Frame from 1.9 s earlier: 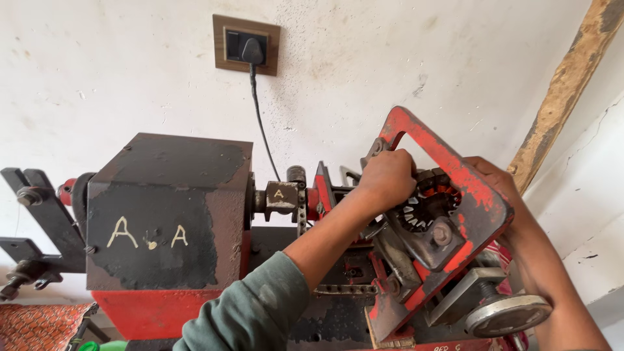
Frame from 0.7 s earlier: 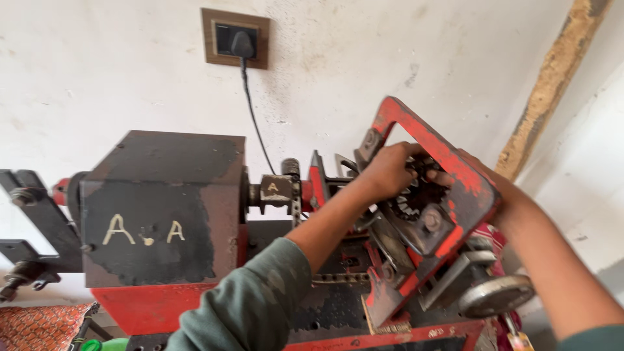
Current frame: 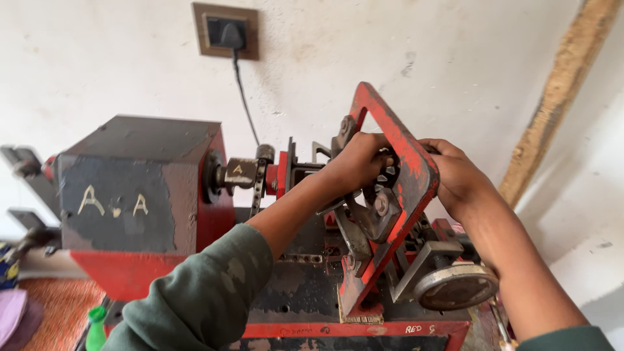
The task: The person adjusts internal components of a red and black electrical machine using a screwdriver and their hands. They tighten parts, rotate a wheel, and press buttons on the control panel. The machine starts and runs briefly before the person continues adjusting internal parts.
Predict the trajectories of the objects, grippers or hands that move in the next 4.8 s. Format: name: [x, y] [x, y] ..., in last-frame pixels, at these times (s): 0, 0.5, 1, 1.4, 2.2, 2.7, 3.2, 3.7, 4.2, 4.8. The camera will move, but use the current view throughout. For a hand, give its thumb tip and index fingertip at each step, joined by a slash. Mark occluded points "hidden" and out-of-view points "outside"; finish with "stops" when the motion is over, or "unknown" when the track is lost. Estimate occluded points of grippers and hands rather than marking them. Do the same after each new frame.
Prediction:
round slotted motor stator with copper windings: [400, 171] [398, 164] [398, 159] [397, 158] [405, 160] [404, 161] [406, 160] [404, 158] [398, 155] [394, 157]
left hand: [389, 160]/[394, 154] [391, 153]/[400, 142] [391, 154]/[400, 139] [396, 153]/[396, 138] [397, 154]/[394, 143] [399, 154]/[397, 143] [401, 154]/[399, 142] [398, 153]/[396, 138] [395, 152]/[397, 137] [393, 146]/[397, 136]
right hand: [413, 153]/[411, 147] [407, 152]/[408, 144] [419, 144]/[413, 142] [415, 140]/[411, 136] [438, 176]/[448, 159] [413, 180]/[432, 195] [426, 180]/[422, 195] [417, 181]/[423, 189] [409, 158]/[426, 126] [402, 164]/[402, 139]

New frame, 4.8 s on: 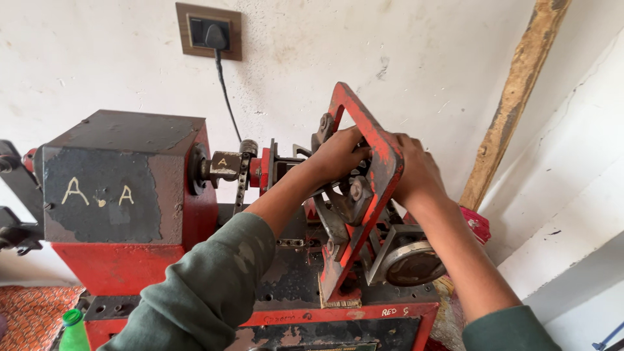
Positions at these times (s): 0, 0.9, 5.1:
round slotted motor stator with copper windings: [371, 162] [367, 165] [379, 172]

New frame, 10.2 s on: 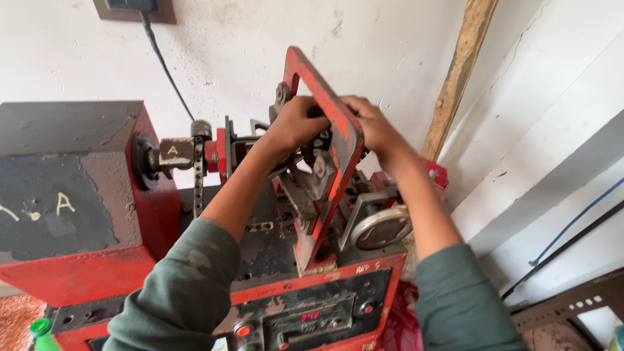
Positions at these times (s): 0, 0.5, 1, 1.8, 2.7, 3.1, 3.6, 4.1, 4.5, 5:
round slotted motor stator with copper windings: [330, 134] [329, 130] [337, 130] [367, 147] [362, 144] [357, 144] [355, 148] [352, 147] stops
left hand: [329, 122]/[332, 117] [297, 104]/[310, 100] [313, 258]/[318, 254] [362, 154]/[352, 139] [364, 155]/[357, 144] [344, 143]/[346, 150] [355, 166]/[342, 145] [324, 162]/[330, 164] [339, 164]/[336, 168] [318, 162]/[327, 160]
right hand: [337, 119]/[333, 106] [324, 142]/[329, 104] [344, 130]/[343, 106] [361, 146]/[373, 133] [356, 139]/[367, 114] [348, 134]/[352, 118] [344, 139]/[348, 120] [342, 143]/[346, 125] [342, 140]/[341, 123] [344, 140]/[336, 122]

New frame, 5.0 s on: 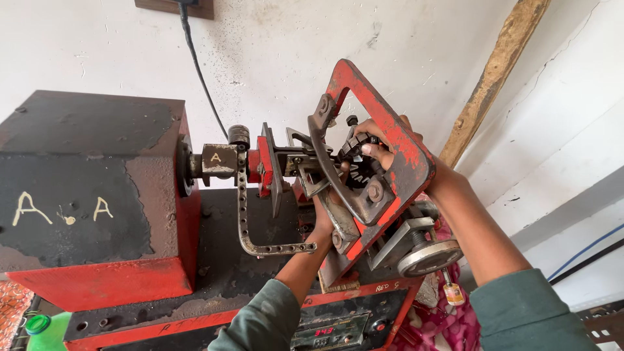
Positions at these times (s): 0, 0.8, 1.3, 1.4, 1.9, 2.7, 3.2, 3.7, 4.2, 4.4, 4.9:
round slotted motor stator with copper windings: [367, 159] [362, 160] [364, 154] [365, 152] [349, 143] [350, 144] [357, 147] [362, 149] [374, 155] stops
left hand: [332, 170]/[341, 169] [314, 171]/[337, 175] [342, 179]/[340, 161] [346, 178]/[343, 158] [338, 142]/[362, 148] [346, 142]/[341, 139] [353, 150]/[343, 139] [358, 172]/[345, 140] [349, 169]/[350, 165] [346, 171]/[346, 163] [354, 168]/[349, 172]
right hand: [366, 152]/[358, 133] [357, 150]/[350, 138] [364, 136]/[353, 123] [382, 124]/[373, 106] [371, 139]/[367, 120] [362, 142]/[369, 116] [363, 144]/[372, 122] [359, 155]/[377, 121] [367, 160]/[389, 120] [369, 161]/[391, 121] [363, 160]/[382, 126]

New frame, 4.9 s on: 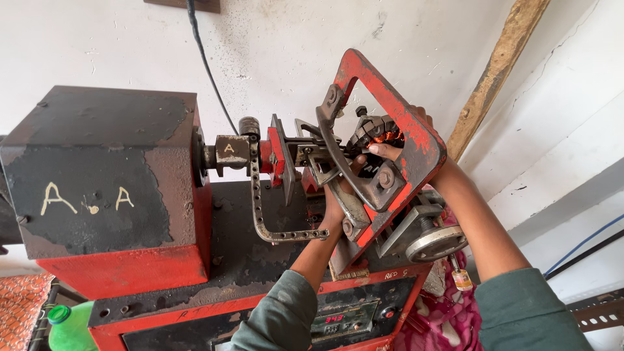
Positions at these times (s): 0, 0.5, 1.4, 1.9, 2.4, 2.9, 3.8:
round slotted motor stator with copper windings: [377, 144] [374, 142] [361, 140] [363, 140] [367, 150] [366, 148] [358, 142]
screwdriver with orange handle: [456, 264] [456, 264] [442, 263] [467, 244] [461, 246] [464, 240] [465, 243]
left hand: [360, 160]/[355, 164] [355, 159]/[352, 153] [349, 172]/[345, 153] [347, 180]/[339, 152] [313, 176]/[345, 166] [333, 178]/[335, 170] [312, 165]/[313, 162]
right hand: [369, 151]/[388, 117] [378, 137]/[389, 110] [426, 242]/[425, 241] [480, 263]/[483, 256] [479, 265]/[484, 259] [484, 246]/[491, 250] [479, 255]/[484, 250]

